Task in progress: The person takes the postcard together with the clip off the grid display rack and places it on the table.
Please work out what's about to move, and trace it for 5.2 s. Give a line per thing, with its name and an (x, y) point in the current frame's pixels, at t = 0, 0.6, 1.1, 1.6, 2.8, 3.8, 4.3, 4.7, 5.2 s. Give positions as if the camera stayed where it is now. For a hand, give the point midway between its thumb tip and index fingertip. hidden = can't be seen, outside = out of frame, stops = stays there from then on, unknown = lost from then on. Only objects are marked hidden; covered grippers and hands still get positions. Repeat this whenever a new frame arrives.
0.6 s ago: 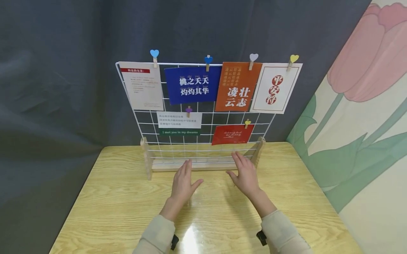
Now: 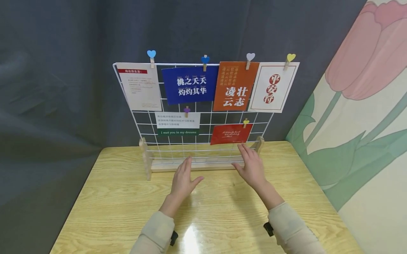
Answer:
left hand: (202, 166) (203, 163) (205, 159) (206, 155) (213, 144) (216, 139) (217, 137) (218, 137) (220, 136)
right hand: (240, 155) (245, 152) (248, 148) (248, 142) (250, 131) (251, 124) (250, 122) stops

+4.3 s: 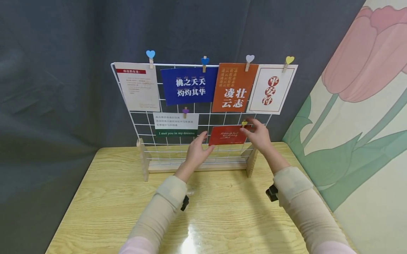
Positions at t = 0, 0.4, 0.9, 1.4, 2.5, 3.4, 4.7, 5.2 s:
red postcard with white script: (229, 135) (229, 135) (229, 135) (231, 137) (230, 139) (225, 142) (217, 150) (215, 154)
small wooden clip with yellow heart: (244, 124) (244, 124) (244, 125) (244, 125) (245, 122) (247, 123) (249, 135) (248, 139)
left hand: (215, 138) (217, 138) (219, 137) (219, 139) (219, 140) (212, 143) (204, 150) (202, 153)
right hand: (248, 124) (248, 123) (249, 121) (248, 122) (250, 119) (251, 121) (254, 132) (252, 137)

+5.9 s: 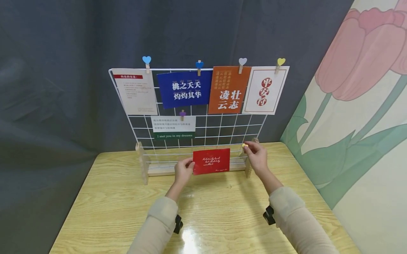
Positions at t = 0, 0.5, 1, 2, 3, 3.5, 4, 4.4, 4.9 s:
red postcard with white script: (211, 161) (207, 166) (204, 170) (186, 178) (171, 184) (165, 188) (160, 191) (156, 192) (148, 194)
small wooden clip with yellow heart: (244, 147) (244, 151) (246, 157) (249, 167) (255, 172) (258, 175) (259, 179) (261, 181) (263, 185)
left hand: (199, 161) (195, 166) (192, 170) (174, 178) (158, 185) (151, 189) (145, 193) (141, 195) (132, 196)
right hand: (249, 145) (249, 150) (250, 155) (254, 164) (260, 170) (263, 174) (265, 177) (266, 180) (268, 183)

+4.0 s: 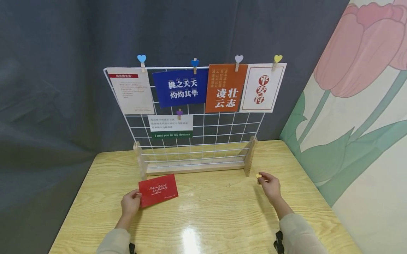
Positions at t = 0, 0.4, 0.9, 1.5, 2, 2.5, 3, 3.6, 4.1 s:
red postcard with white script: (158, 190) (154, 192) (147, 193) (140, 196) (134, 198) (129, 197) (127, 198) stops
small wooden clip with yellow heart: (258, 178) (260, 180) (262, 183) (265, 187) (268, 193) (270, 196) (272, 199) (273, 200) (274, 201)
left hand: (144, 193) (139, 194) (130, 196) (124, 198) (117, 199) (112, 199) (109, 199) stops
right hand: (264, 176) (264, 178) (267, 182) (270, 186) (275, 192) (277, 195) (279, 197) (281, 199) (282, 200)

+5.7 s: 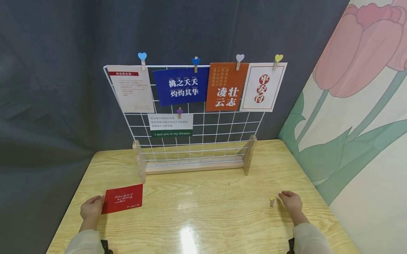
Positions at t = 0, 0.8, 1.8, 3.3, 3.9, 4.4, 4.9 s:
red postcard with white script: (123, 198) (132, 200) stops
left hand: (104, 197) (109, 190) (121, 183) (138, 181) (139, 174) (142, 170) (148, 167)
right hand: (286, 194) (289, 189) (290, 180) (287, 166) (289, 163) (286, 158) (290, 155)

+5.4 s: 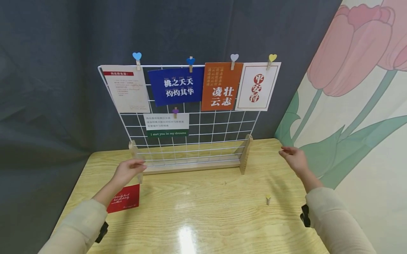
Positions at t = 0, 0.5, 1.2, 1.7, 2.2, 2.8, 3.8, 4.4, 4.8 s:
left hand: (150, 164) (155, 160) (164, 156) (169, 154) (176, 152) (183, 146) (197, 139) (203, 136) (207, 134)
right hand: (286, 149) (289, 142) (291, 135) (293, 129) (292, 125) (288, 118) (289, 114) (287, 113) (285, 112)

